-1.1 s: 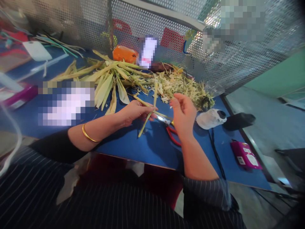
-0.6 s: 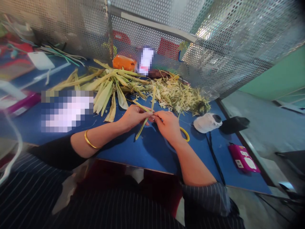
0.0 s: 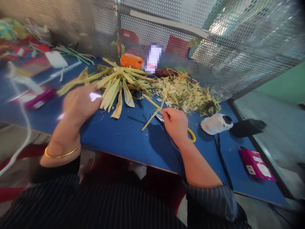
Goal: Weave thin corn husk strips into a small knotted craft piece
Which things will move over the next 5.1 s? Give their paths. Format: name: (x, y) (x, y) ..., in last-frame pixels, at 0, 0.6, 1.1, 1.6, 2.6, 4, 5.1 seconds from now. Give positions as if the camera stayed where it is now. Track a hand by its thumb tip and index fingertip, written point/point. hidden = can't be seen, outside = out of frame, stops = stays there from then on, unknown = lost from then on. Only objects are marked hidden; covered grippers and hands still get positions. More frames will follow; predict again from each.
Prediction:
woven corn husk strips: (160, 109) (158, 111) (157, 111) (157, 111) (159, 119) (158, 117) (155, 110)
left hand: (104, 97)/(100, 88) (97, 107)/(81, 102) (96, 107)/(77, 99) (161, 112)/(157, 114) (165, 121)/(165, 125) (164, 116)/(161, 120) (158, 109)/(160, 107)

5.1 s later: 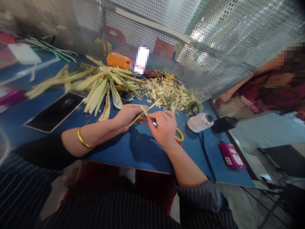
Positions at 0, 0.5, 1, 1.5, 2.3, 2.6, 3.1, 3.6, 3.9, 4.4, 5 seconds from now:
woven corn husk strips: (145, 112) (147, 112) (149, 113) (145, 108) (152, 114) (151, 113) (146, 106) (149, 113) (149, 112) (149, 114) (151, 118)
left hand: (148, 111)/(150, 109) (151, 112)/(151, 111) (152, 115)/(154, 111) (149, 108)/(148, 105) (155, 117)/(156, 118) (155, 116)/(152, 114) (149, 107)/(147, 108) (152, 115)/(147, 111) (151, 114)/(147, 111) (152, 116)/(149, 113) (151, 120)/(153, 121)
right hand: (151, 117)/(149, 120) (152, 116)/(150, 118) (150, 117)/(147, 117) (154, 112)/(153, 113) (159, 111)/(160, 118) (159, 110)/(159, 110) (153, 111)/(150, 115) (156, 111)/(155, 112) (154, 113)/(152, 115) (154, 116)/(151, 117) (153, 114)/(152, 113)

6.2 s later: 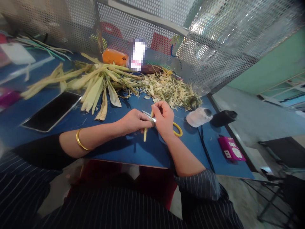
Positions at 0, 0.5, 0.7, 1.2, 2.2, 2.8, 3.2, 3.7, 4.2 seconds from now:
woven corn husk strips: (150, 120) (143, 109) (146, 111) (145, 110) (143, 103) (144, 107) (144, 106) (143, 107) (145, 114)
left hand: (154, 124)/(150, 129) (148, 111)/(146, 115) (149, 113)/(146, 117) (150, 111)/(146, 114) (148, 104)/(144, 103) (150, 108)/(144, 111) (147, 105)/(146, 107) (147, 108)/(140, 114) (149, 114)/(149, 122)
right hand: (154, 105)/(155, 109) (150, 110)/(150, 112) (154, 109)/(154, 112) (157, 105)/(155, 105) (141, 119)/(138, 121) (147, 112)/(149, 119) (147, 109)/(145, 118) (149, 98)/(148, 103) (153, 102)/(150, 108)

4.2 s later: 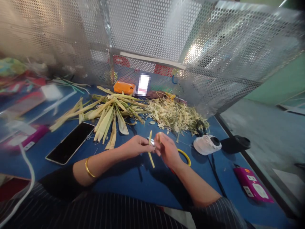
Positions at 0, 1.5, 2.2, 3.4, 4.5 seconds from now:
woven corn husk strips: (151, 146) (148, 144) (150, 143) (150, 139) (152, 143)
left hand: (155, 147)/(155, 154) (153, 139)/(144, 148) (153, 141)/(149, 148) (153, 140)/(151, 136) (155, 144)/(155, 143)
right hand: (158, 134)/(156, 140) (152, 143)/(151, 144) (157, 141)/(154, 142) (146, 152)/(148, 161) (156, 139)/(156, 142)

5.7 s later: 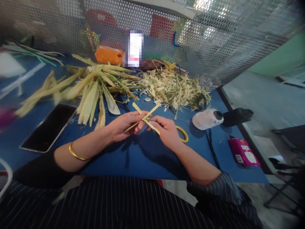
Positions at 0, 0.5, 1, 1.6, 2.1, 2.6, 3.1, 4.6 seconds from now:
woven corn husk strips: (145, 118) (145, 119) (144, 119) (144, 116) (146, 116) (144, 118) (148, 129) (148, 123)
left hand: (147, 114)/(150, 117) (149, 120)/(149, 119) (144, 114)/(151, 115) (142, 114)/(146, 114) (148, 116)/(147, 118) (146, 118)/(146, 118) (146, 127)/(146, 135) (153, 124)/(154, 118)
right hand: (150, 120)/(148, 126) (148, 124)/(150, 132) (151, 125)/(151, 129) (153, 121)/(149, 122) (150, 124)/(151, 117) (151, 128)/(149, 130) (154, 128)/(153, 128) (152, 121)/(152, 125)

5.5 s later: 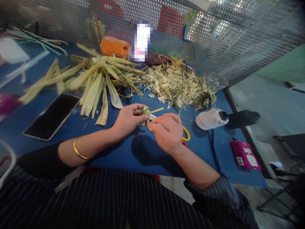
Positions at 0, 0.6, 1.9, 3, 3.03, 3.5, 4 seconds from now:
woven corn husk strips: (147, 113) (153, 121) (152, 120) (150, 118) (150, 119) (152, 122) (150, 122)
left hand: (152, 118)/(150, 110) (159, 126)/(158, 120) (152, 122)/(151, 120) (149, 122)/(151, 115) (149, 122)/(151, 116) (149, 125)/(156, 119) (156, 123)/(156, 120)
right hand: (153, 125)/(148, 126) (158, 116)/(158, 119) (155, 119)/(158, 118) (152, 121)/(156, 118) (152, 121)/(155, 119) (151, 122)/(159, 117) (152, 120)/(153, 116)

